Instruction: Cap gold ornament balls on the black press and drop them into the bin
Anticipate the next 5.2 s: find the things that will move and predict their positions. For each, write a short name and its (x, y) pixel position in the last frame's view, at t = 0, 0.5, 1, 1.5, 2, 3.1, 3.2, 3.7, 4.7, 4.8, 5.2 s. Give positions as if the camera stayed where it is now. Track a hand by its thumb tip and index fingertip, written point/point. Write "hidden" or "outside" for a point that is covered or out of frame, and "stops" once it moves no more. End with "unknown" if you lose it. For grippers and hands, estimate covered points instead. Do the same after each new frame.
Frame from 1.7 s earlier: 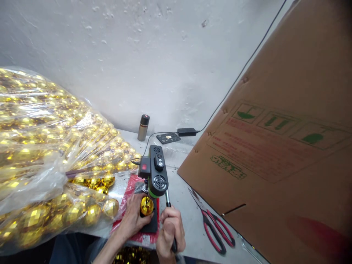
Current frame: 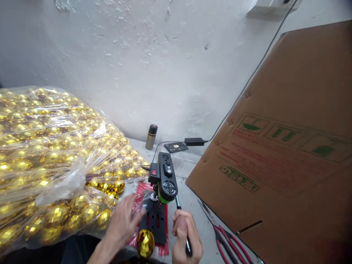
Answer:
gold faceted ornament ball: (118, 188) (129, 183) (150, 207) (155, 214) (150, 208) (155, 214) stops
press lever with black grip: (185, 233) (186, 233) (192, 225) (191, 230) (190, 231) (188, 235) (184, 237) (182, 240) (182, 239) (181, 238) (174, 238)
left hand: (139, 214)/(138, 197) (133, 184)/(130, 177) (152, 209)/(148, 196) (155, 221)/(152, 203) (151, 214)/(149, 198) (158, 222)/(155, 207) stops
right hand: (180, 218)/(172, 231) (182, 217)/(173, 231) (187, 206)/(178, 222) (184, 210)/(177, 224) (184, 210)/(177, 225) (183, 217)/(173, 229) (180, 222)/(171, 233) (180, 230)/(169, 238) (179, 228)/(168, 235) (178, 228)/(168, 234) (175, 229)/(165, 236)

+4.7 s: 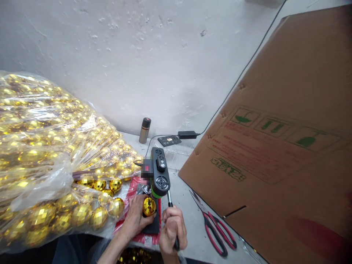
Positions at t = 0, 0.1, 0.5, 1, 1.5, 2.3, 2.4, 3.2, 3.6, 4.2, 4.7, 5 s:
gold faceted ornament ball: (149, 206) (149, 206) (148, 207) (146, 215) hidden hidden hidden hidden hidden hidden hidden hidden
gold faceted ornament ball: (115, 185) (115, 185) (115, 185) (115, 185) (117, 184) (147, 205) (148, 207) (149, 206) (149, 207) (149, 207) (149, 207) (146, 230)
press lever with black grip: (174, 230) (174, 229) (168, 229) (184, 219) (178, 224) (184, 220) (184, 220) (175, 229) (174, 229) (174, 229) (171, 228) (180, 223)
left hand: (151, 213)/(149, 200) (151, 213)/(149, 200) (152, 212)/(149, 199) (147, 226)/(145, 202) (124, 180)/(118, 179) (148, 210)/(145, 194) (148, 212)/(147, 196) (149, 215)/(149, 199) (150, 214)/(149, 199) (150, 214)/(148, 197) (150, 213)/(148, 196) (144, 226)/(141, 200)
right hand: (172, 219)/(162, 227) (171, 219)/(162, 226) (168, 220)/(159, 227) (178, 201)/(170, 216) (174, 210)/(167, 222) (179, 201)/(171, 217) (178, 201)/(171, 217) (172, 219)/(162, 227) (171, 219)/(163, 227) (171, 219)/(162, 226) (172, 217)/(161, 225) (176, 205)/(167, 219)

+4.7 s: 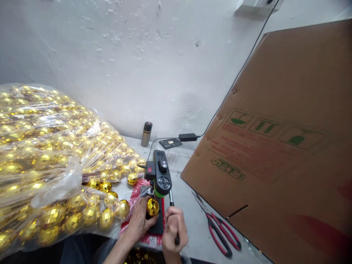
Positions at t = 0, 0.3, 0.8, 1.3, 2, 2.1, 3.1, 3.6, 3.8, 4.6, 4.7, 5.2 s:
gold faceted ornament ball: (153, 208) (151, 230) hidden hidden hidden hidden hidden hidden hidden hidden hidden hidden
gold faceted ornament ball: (133, 179) (133, 179) (136, 178) (148, 205) (151, 205) (152, 206) (153, 206) (153, 206) (153, 206) (153, 207) (153, 208) (148, 263)
press lever with black grip: (175, 225) (183, 219) (180, 221) (184, 218) (184, 221) (184, 221) (178, 226) (178, 226) (178, 227) (180, 224) (186, 216) (182, 222)
left hand: (154, 215)/(152, 198) (148, 228)/(145, 202) (138, 181)/(134, 174) (150, 209)/(146, 194) (151, 213)/(151, 198) (155, 211)/(153, 198) (156, 213)/(153, 203) (156, 213)/(153, 201) (156, 213)/(153, 202) (155, 212)/(151, 200) (154, 215)/(150, 201) outside/(145, 238)
right hand: (175, 214)/(166, 223) (179, 202)/(171, 215) (177, 208)/(169, 220) (179, 201)/(171, 213) (179, 204)/(171, 214) (179, 204)/(171, 214) (176, 217)/(165, 224) (176, 218)/(166, 225) (176, 218)/(165, 225) (177, 210)/(168, 220) (180, 201)/(172, 213) (179, 207)/(170, 217)

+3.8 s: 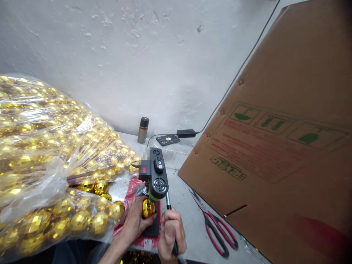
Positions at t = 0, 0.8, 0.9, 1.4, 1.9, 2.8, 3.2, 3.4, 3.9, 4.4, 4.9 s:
gold faceted ornament ball: (148, 208) (150, 210) (150, 214) outside hidden hidden hidden hidden hidden hidden hidden
gold faceted ornament ball: (117, 212) (117, 212) (117, 212) (117, 212) (117, 210) (127, 199) (138, 205) (144, 205) (146, 205) (147, 208) (147, 208)
press lever with black grip: (173, 233) (175, 232) (182, 224) (177, 232) (175, 231) (180, 226) (182, 223) (181, 224) (181, 226) (180, 228) (173, 233)
left hand: (151, 214)/(148, 201) (151, 212)/(147, 200) (149, 215)/(146, 200) outside/(140, 239) (114, 194)/(121, 189) (128, 191)/(127, 189) (140, 203)/(136, 194) (145, 208)/(142, 193) (148, 211)/(145, 195) (149, 215)/(148, 198) (149, 216)/(148, 199)
right hand: (171, 224)/(160, 231) (173, 217)/(162, 228) (175, 207)/(167, 221) (174, 214)/(164, 226) (172, 213)/(164, 229) (176, 208)/(166, 225) (177, 202)/(168, 218) (175, 204)/(168, 220) (175, 206)/(167, 221) (174, 209)/(166, 222) (171, 221)/(162, 231)

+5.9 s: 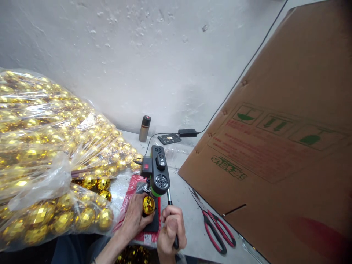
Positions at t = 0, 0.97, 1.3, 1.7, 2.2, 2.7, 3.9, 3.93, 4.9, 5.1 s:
gold faceted ornament ball: (149, 205) (148, 206) (148, 229) hidden hidden hidden hidden hidden hidden hidden
gold faceted ornament ball: (104, 183) (104, 183) (104, 183) (100, 183) (118, 181) (137, 203) (149, 204) stops
press lever with black grip: (174, 228) (173, 229) (182, 223) (176, 224) (178, 223) (185, 216) (174, 228) stops
left hand: (150, 211)/(148, 197) (150, 211)/(149, 197) (147, 240)/(149, 212) (107, 181)/(107, 180) (122, 177)/(119, 173) (140, 196)/(136, 190) (151, 210)/(148, 196) stops
right hand: (172, 218)/(162, 227) (174, 217)/(163, 227) (176, 202)/(167, 214) (172, 207)/(165, 221) (173, 206)/(167, 221) (179, 194)/(172, 213) (171, 216)/(161, 223) stops

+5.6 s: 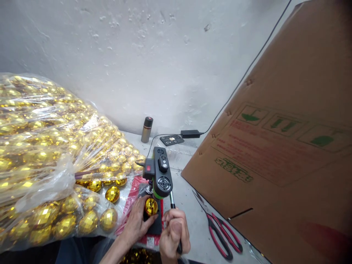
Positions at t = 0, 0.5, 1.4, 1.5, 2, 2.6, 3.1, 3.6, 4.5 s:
gold faceted ornament ball: (113, 194) (113, 194) (121, 188) (123, 188) (139, 210) (146, 205) (151, 207) stops
press lever with black grip: (177, 232) (167, 228) (181, 228) (182, 227) (186, 223) (185, 223) (183, 230) (177, 233) (177, 232)
left hand: (154, 213)/(150, 198) (153, 213)/(151, 197) (125, 191)/(123, 182) (130, 188)/(127, 180) (144, 208)/(139, 199) (149, 208)/(146, 194) (153, 213)/(151, 199) stops
right hand: (175, 222)/(163, 227) (168, 224)/(159, 230) (177, 210)/(169, 225) (177, 209)/(170, 225) (180, 202)/(173, 219) (180, 203)/(171, 217) (178, 212)/(169, 224) (175, 222)/(164, 229) (174, 222)/(165, 231)

